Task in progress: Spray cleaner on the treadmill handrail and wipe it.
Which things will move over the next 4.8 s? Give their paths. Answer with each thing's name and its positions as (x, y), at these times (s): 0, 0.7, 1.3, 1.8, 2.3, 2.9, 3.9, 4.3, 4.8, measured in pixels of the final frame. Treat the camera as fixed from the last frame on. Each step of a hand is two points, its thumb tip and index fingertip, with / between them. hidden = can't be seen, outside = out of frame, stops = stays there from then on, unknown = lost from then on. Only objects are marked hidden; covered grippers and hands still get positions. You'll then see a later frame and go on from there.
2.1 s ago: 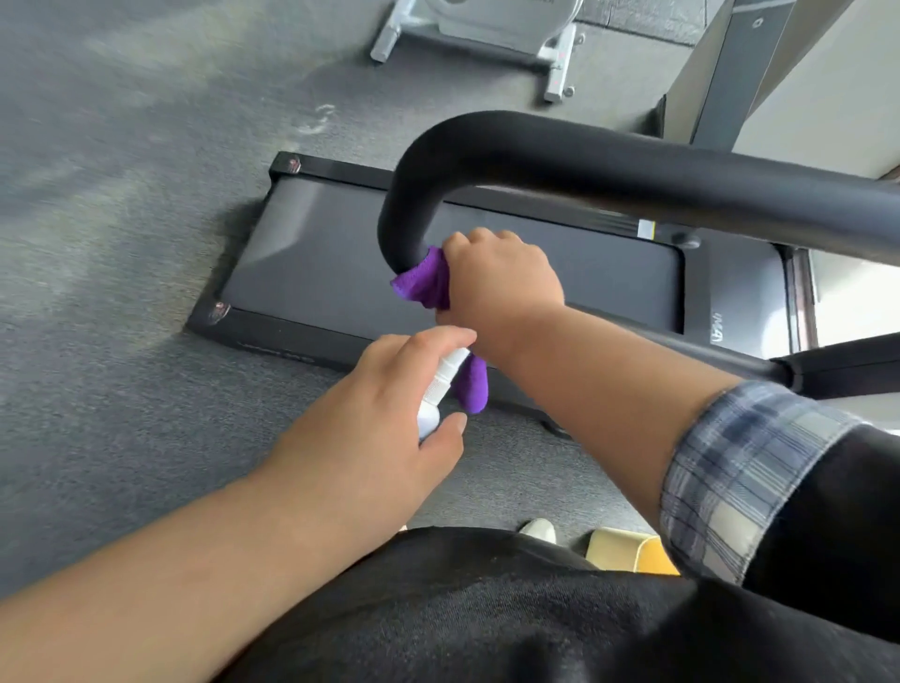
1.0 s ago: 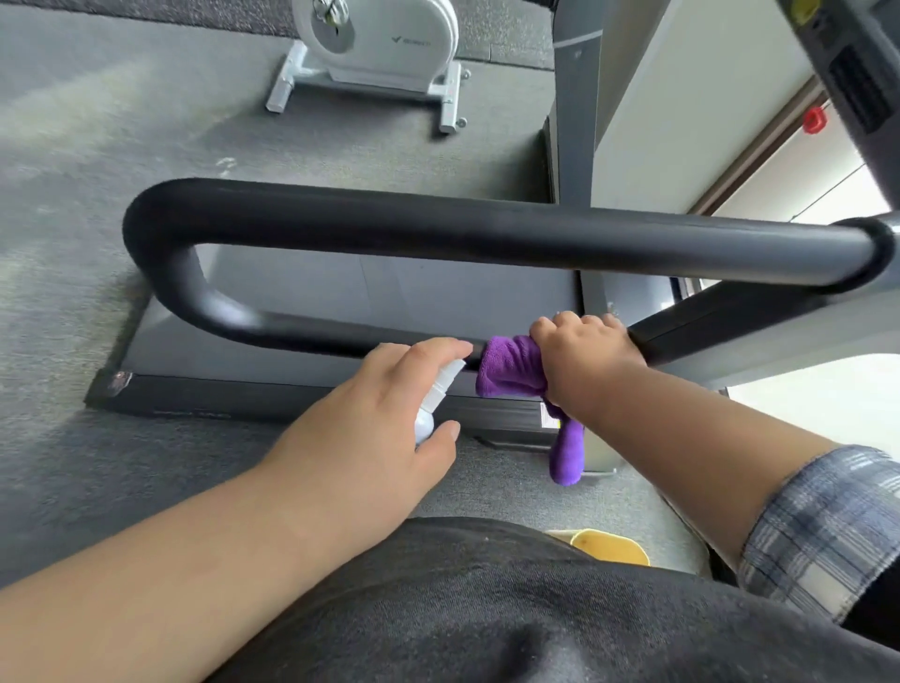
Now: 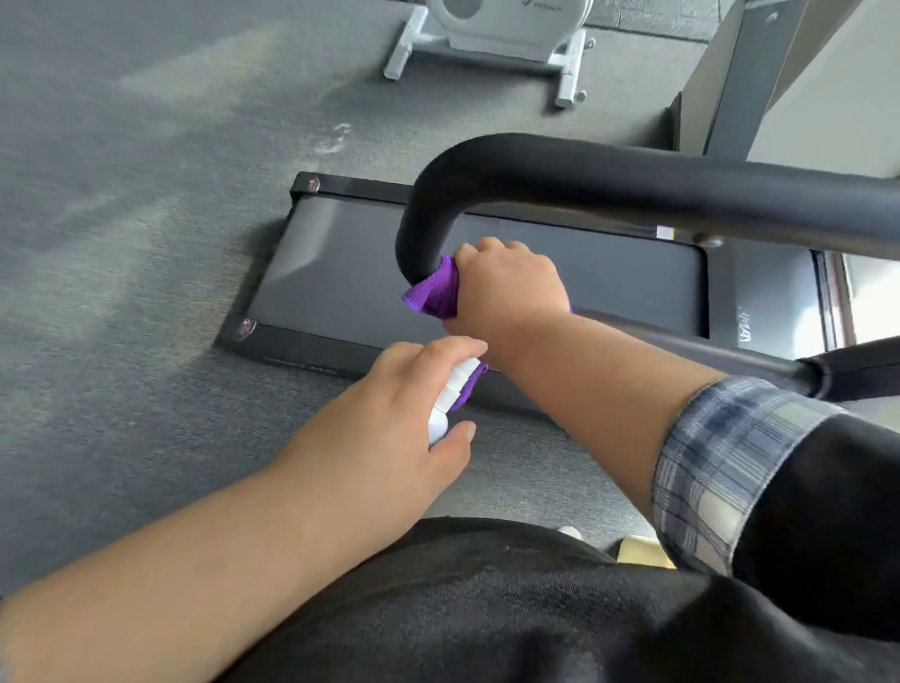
purple cloth: (439, 293) (671, 358) (612, 345) (442, 297) (693, 358) (724, 373) (871, 451) (771, 375) (678, 382)
small white spray bottle: (443, 408) (648, 433) (588, 436) (471, 397) (594, 379) (559, 321) (627, 378) (658, 403) (571, 458)
left hand: (479, 427)/(486, 341) (681, 453)/(713, 361) (621, 448)/(626, 360) (503, 413)/(509, 332) (616, 390)/(638, 327) (541, 341)/(557, 311) (706, 375)/(731, 344) (663, 427)/(669, 363) (583, 466)/(576, 400)
right hand: (460, 305)/(466, 279) (703, 388)/(708, 334) (627, 353)/(632, 319) (472, 305)/(476, 271) (728, 407)/(730, 342) (756, 396)/(739, 333) outside/(893, 411) (785, 379)/(792, 307) (691, 384)/(704, 341)

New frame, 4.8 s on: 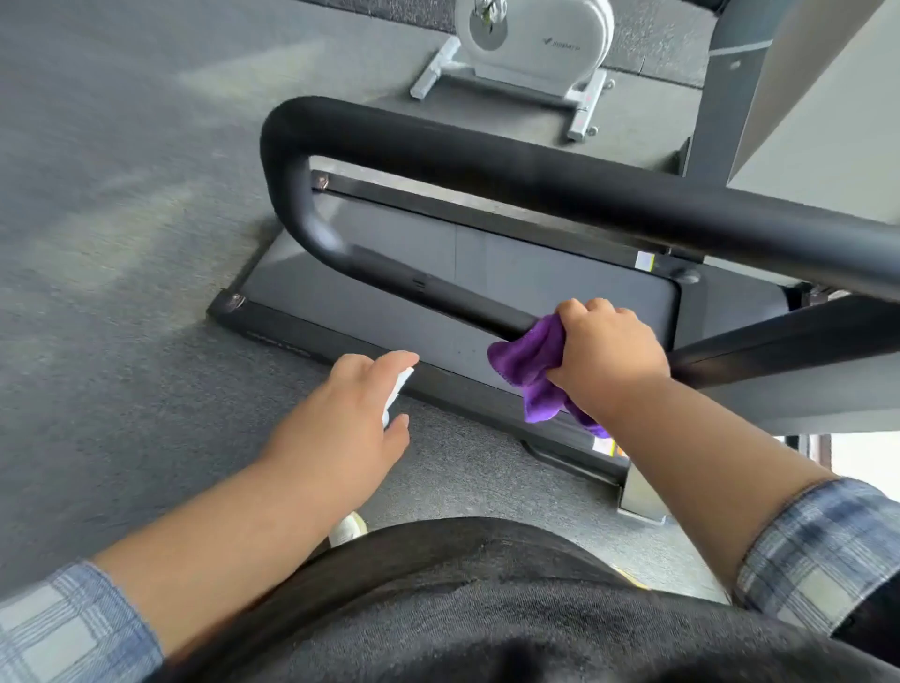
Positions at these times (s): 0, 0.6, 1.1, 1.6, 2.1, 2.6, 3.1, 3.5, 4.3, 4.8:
purple cloth: (539, 366) (433, 320) (308, 260) (433, 304) (437, 332) (323, 267) (517, 337) (563, 356) (678, 227) (505, 258)
small white spray bottle: (392, 401) (334, 352) (271, 325) (305, 323) (258, 324) (264, 329) (373, 350) (386, 330) (404, 327) (387, 327)
left hand: (404, 411)/(406, 351) (346, 364)/(355, 305) (286, 345)/(299, 282) (311, 344)/(338, 288) (270, 339)/(292, 284) (277, 353)/(304, 297) (386, 366)/(417, 314) (401, 345)/(426, 285) (435, 344)/(450, 259) (417, 344)/(426, 265)
right hand: (548, 368)/(567, 331) (448, 321)/(464, 289) (317, 271)/(341, 238) (440, 336)/(466, 274) (446, 328)/(474, 285) (349, 279)/(361, 229) (526, 378)/(553, 307) (577, 385)/(578, 325) (663, 230)/(776, 71) (506, 202)/(532, 145)

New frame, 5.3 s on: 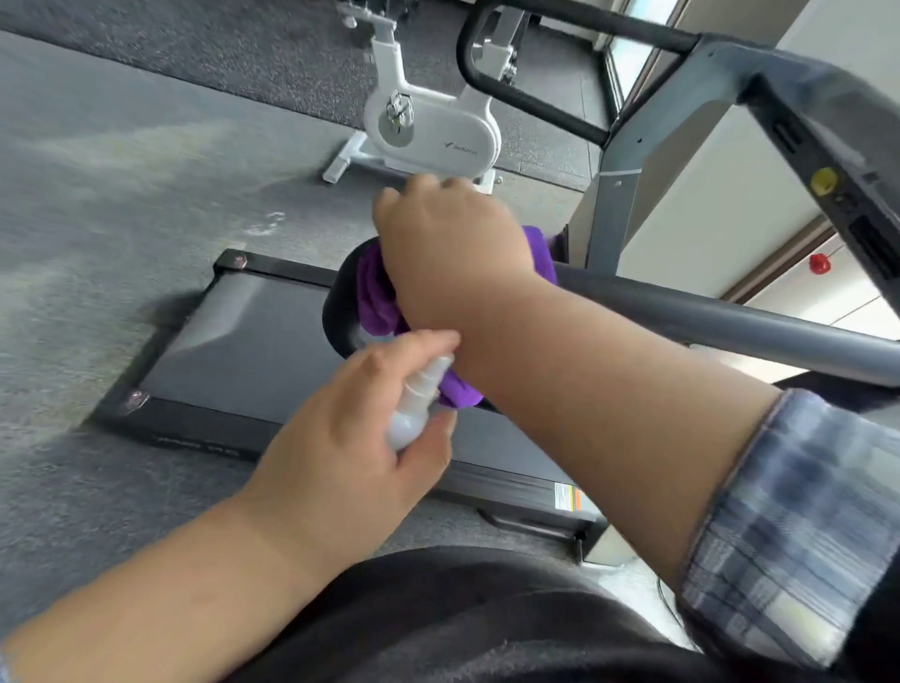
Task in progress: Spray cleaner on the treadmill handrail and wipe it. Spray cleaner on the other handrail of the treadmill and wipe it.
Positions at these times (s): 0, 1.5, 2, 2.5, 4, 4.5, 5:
purple cloth: (382, 293) (534, 336) (520, 323) (506, 308) (714, 365) (404, 553) (124, 265)
small white spray bottle: (411, 414) (436, 412) (443, 434) (450, 455) (263, 615) (80, 563) (13, 334)
left hand: (450, 416)/(451, 335) (484, 420)/(490, 334) unknown
right hand: (412, 216)/(399, 189) (565, 301)/(562, 255) unknown

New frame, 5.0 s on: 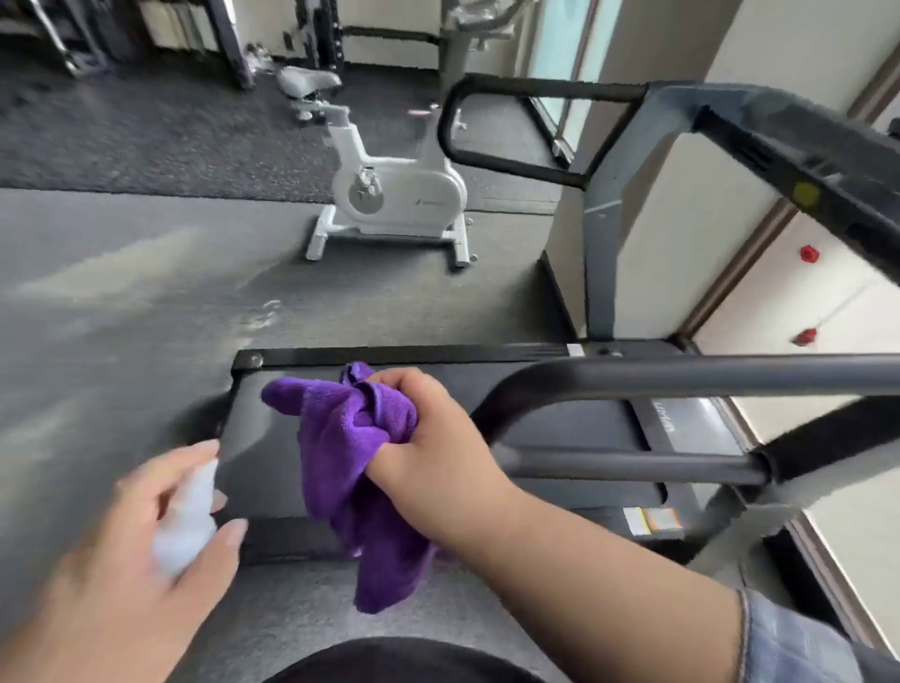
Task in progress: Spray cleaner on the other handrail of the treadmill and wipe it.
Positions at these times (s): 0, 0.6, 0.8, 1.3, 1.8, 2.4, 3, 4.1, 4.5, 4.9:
purple cloth: (359, 465) outside outside outside outside outside (181, 53) (394, 45) (462, 52) (511, 34)
small white spray bottle: (186, 528) outside outside outside outside outside (160, 30) (404, 32) (469, 35) (521, 26)
left hand: (234, 548)/(183, 478) outside outside outside outside outside (166, 48)/(172, 16) (400, 48)/(408, 18) (463, 51)/(476, 23) (513, 40)/(524, 9)
right hand: (362, 447)/(355, 415) outside outside outside outside outside (188, 55)/(197, 33) (399, 51)/(411, 26) (465, 59)/(482, 37) (515, 31)/(527, 17)

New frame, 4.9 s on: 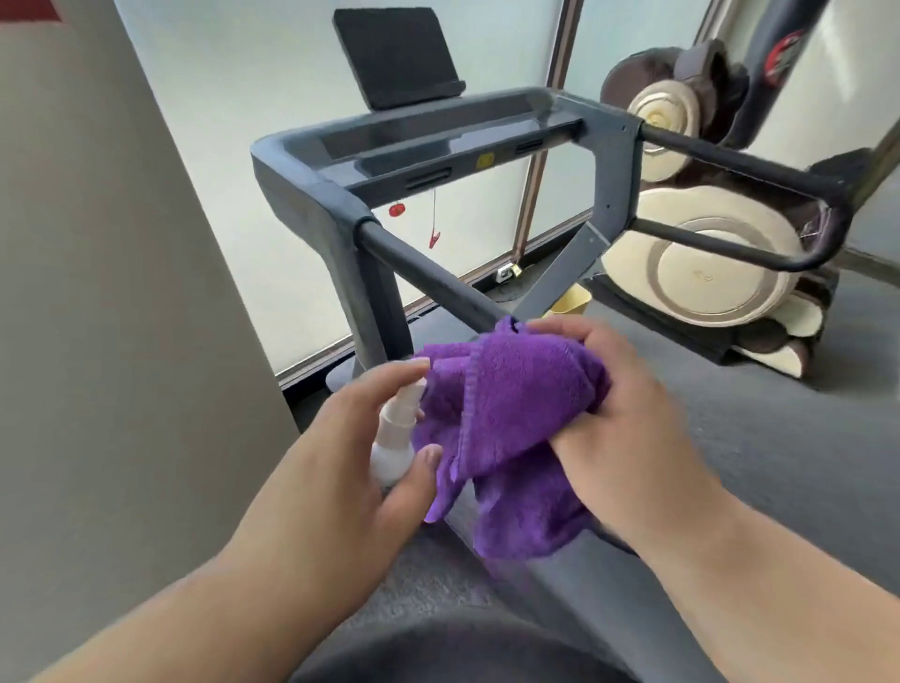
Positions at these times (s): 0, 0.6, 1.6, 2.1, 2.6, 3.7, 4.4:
purple cloth: (509, 430) (577, 411) (492, 359) (397, 287) (366, 262) (581, 418) (452, 326)
small white spray bottle: (394, 448) (457, 437) (436, 409) (368, 359) (354, 331) (524, 404) (430, 350)
left hand: (446, 463)/(445, 382) (487, 477)/(510, 396) (475, 416)/(462, 349) (397, 360)/(373, 298) (382, 329)/(359, 274) (548, 402)/(525, 341) (452, 346)/(430, 293)
right hand: (522, 397)/(520, 338) (604, 365)/(630, 321) (502, 342)/(517, 297) (414, 277)/(423, 238) (392, 261)/(392, 219) (594, 424)/(559, 338) (474, 327)/(439, 255)

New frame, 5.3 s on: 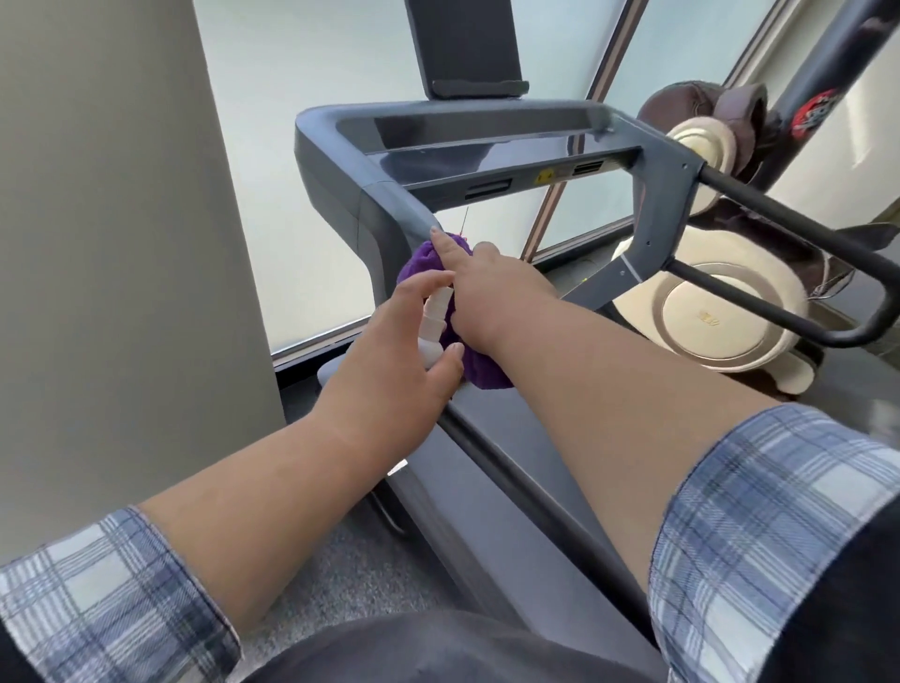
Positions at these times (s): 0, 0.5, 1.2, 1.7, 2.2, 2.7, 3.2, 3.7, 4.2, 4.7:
purple cloth: (433, 268) (537, 385) (757, 605) (733, 596) (535, 391) (436, 287) (433, 283) (597, 447) (747, 592) (847, 605)
small white spray bottle: (430, 341) (576, 456) (778, 662) (712, 640) (576, 511) (440, 372) (460, 366) (592, 477) (740, 639) (634, 624)
left hand: (459, 347)/(452, 273) (605, 459)/(605, 379) (797, 644)/(809, 575) (734, 618)/(739, 552) (604, 505)/(597, 433) (465, 376)/(462, 309) (484, 374)/(488, 307) (620, 479)/(623, 408) (764, 635)/(775, 560) (661, 618)/(675, 547)
right hand: (467, 302)/(437, 223) (553, 403)/(536, 306) (759, 617)/(774, 503) (755, 588)/(741, 483) (574, 392)/(553, 316) (471, 304)/(455, 232) (467, 307)/(464, 231) (622, 453)/(619, 356) (770, 599)/(761, 509) (899, 591)/outside

